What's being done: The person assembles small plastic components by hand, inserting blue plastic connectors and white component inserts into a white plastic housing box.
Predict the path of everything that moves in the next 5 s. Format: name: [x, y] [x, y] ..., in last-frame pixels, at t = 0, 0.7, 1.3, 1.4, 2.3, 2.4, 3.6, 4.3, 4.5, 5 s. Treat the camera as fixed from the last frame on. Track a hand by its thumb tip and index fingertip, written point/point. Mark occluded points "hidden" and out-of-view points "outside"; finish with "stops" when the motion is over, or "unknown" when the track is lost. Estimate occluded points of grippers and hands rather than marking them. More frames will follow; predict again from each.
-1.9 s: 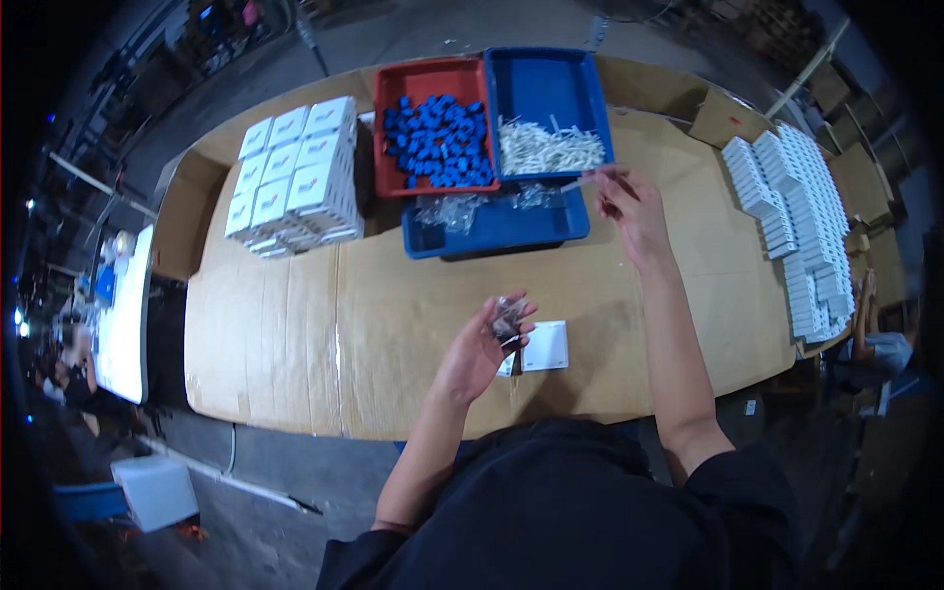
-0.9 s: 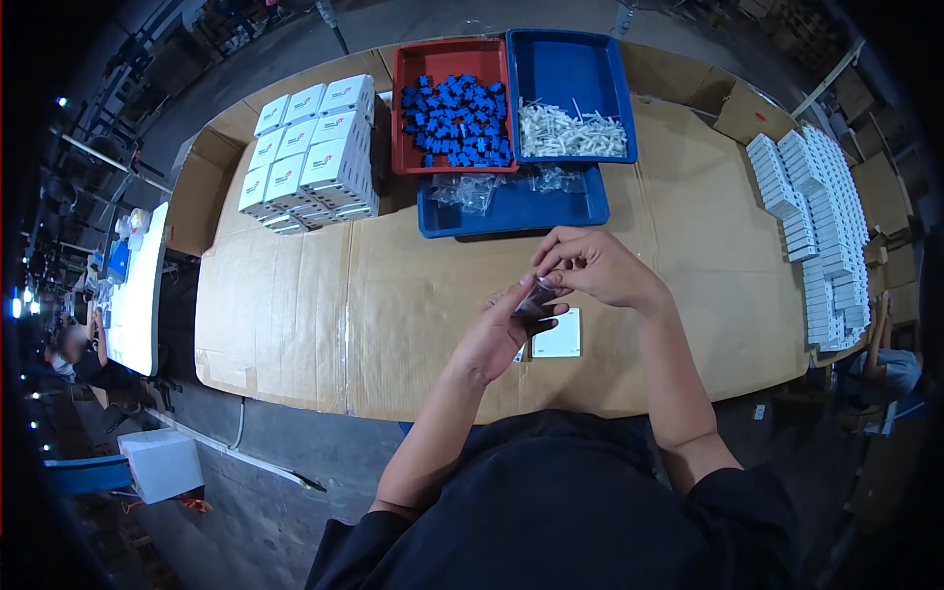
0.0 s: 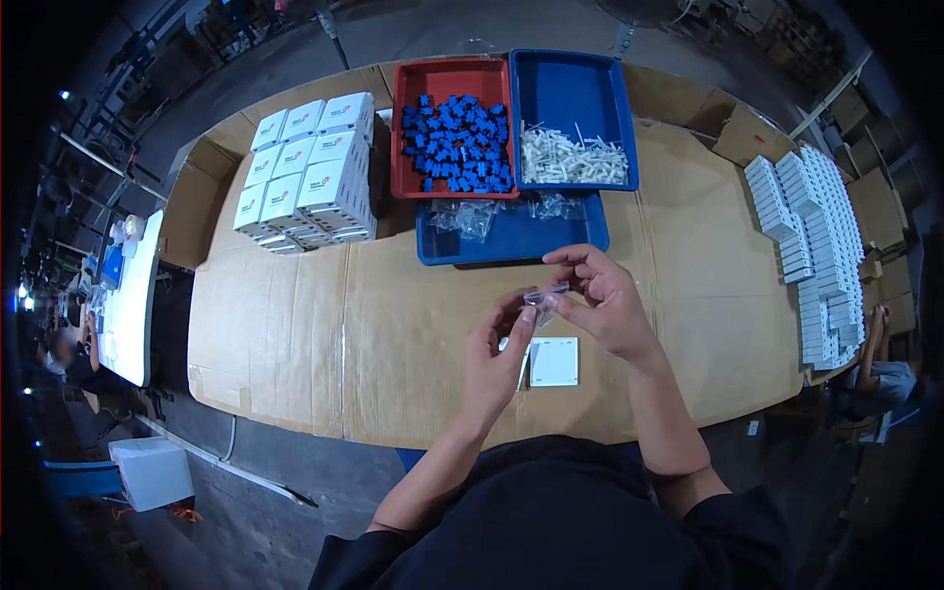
small clear plastic bag: [543, 305] [534, 309] [534, 310] [534, 316] [540, 363] [540, 373] [566, 398] [529, 395] [519, 400] [500, 363]
left hand: [529, 310]/[542, 303] [516, 300]/[515, 293] [523, 301]/[520, 294] [524, 307]/[521, 299] [527, 357]/[529, 353] [527, 368]/[529, 364] [536, 396]/[537, 390] [517, 397]/[517, 379] [503, 406]/[505, 392] [480, 370]/[483, 361]
right hand: [550, 301]/[548, 263] [543, 296]/[539, 287] [542, 295]/[539, 289] [543, 300]/[539, 294] [555, 346]/[550, 345] [552, 357]/[549, 355] [589, 407]/[585, 385] [546, 398]/[540, 385] [532, 401]/[524, 388] [517, 369]/[510, 353]

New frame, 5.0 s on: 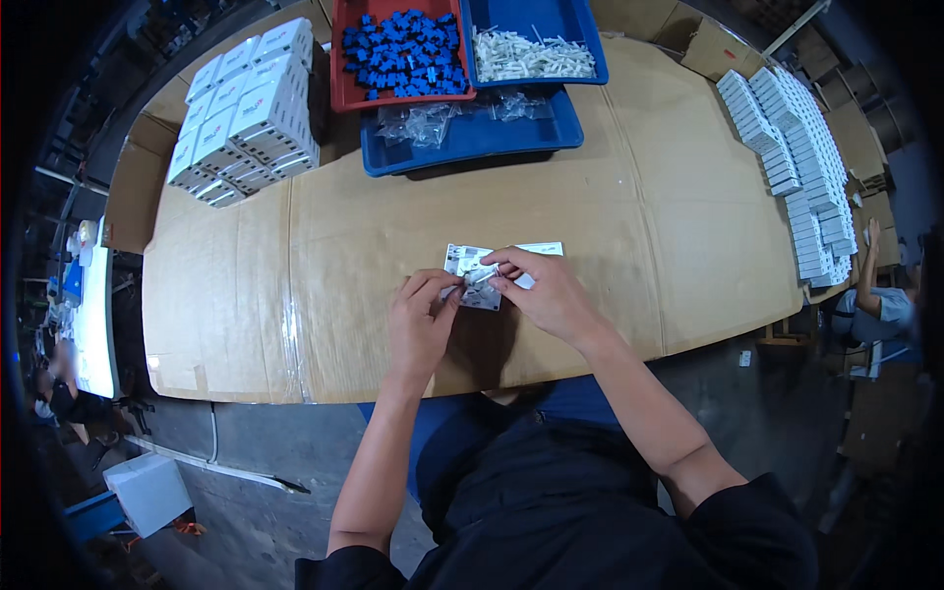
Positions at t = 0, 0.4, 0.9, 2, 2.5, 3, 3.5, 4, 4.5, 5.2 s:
white plastic housing base: [472, 276] [468, 267] [471, 270] [488, 282] stops
blue plastic connector: hidden hidden hidden hidden hidden hidden [457, 11] [526, 24] [507, 167] [468, 264]
left hand: [454, 292]/[456, 280] [454, 286]/[453, 275] [460, 284]/[460, 273] [482, 307]/[467, 269] [487, 319]/[454, 248] [491, 322]/[463, 255] [495, 319]/[463, 254] [488, 320]/[456, 256] stops
right hand: [498, 285]/[488, 267] [495, 285]/[498, 275] [499, 289]/[501, 281] [515, 288]/[514, 284] [515, 240]/[511, 231] [457, 32]/[457, 23] [453, 15]/[454, 2] [563, 28]/[520, 6] [513, 184]/[512, 164] [481, 277]/[477, 256]

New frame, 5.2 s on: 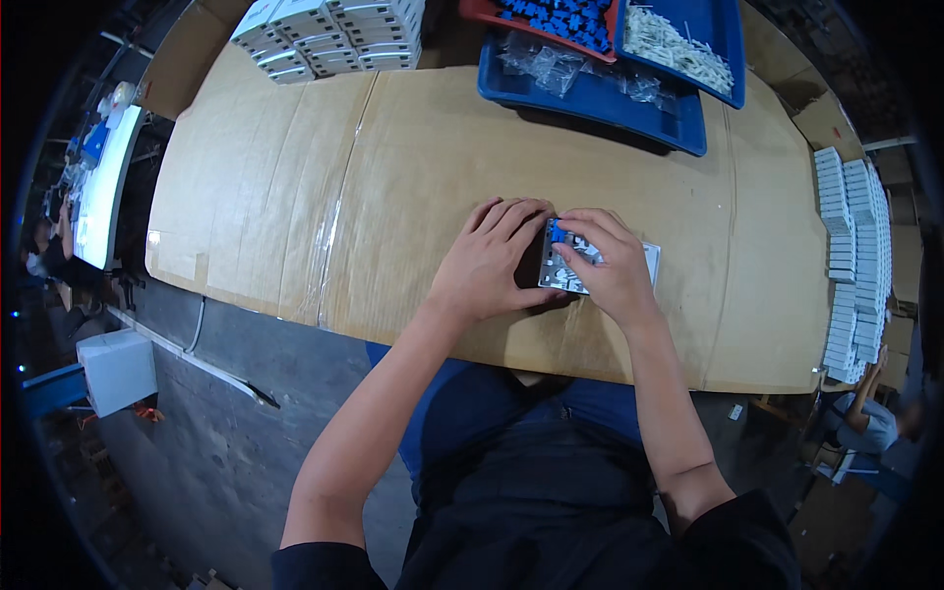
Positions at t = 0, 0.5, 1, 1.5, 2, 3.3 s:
small clear plastic bag: [565, 267] [565, 267] [565, 267] [570, 258] [581, 299] [594, 319]
white plastic housing base: [569, 257] [569, 257] [569, 257] [571, 250] [580, 302] [594, 323]
white square housing lid with logo: [645, 265] [645, 265] [635, 276] [664, 275] [658, 274] [648, 318]
blue plastic connector: [556, 232] [556, 228] [553, 224] [552, 221] [610, 309] [618, 337]
left hand: [555, 290]/[546, 212] [555, 289]/[548, 210] [567, 284]/[523, 199] [579, 292]/[537, 231] [528, 280]/[560, 245] [554, 281]/[609, 285]
right hand: [562, 250]/[566, 226] [561, 259]/[562, 234] [633, 314]/[641, 269] [676, 274]/[669, 273] [634, 286]/[664, 242] [630, 308]/[594, 277]

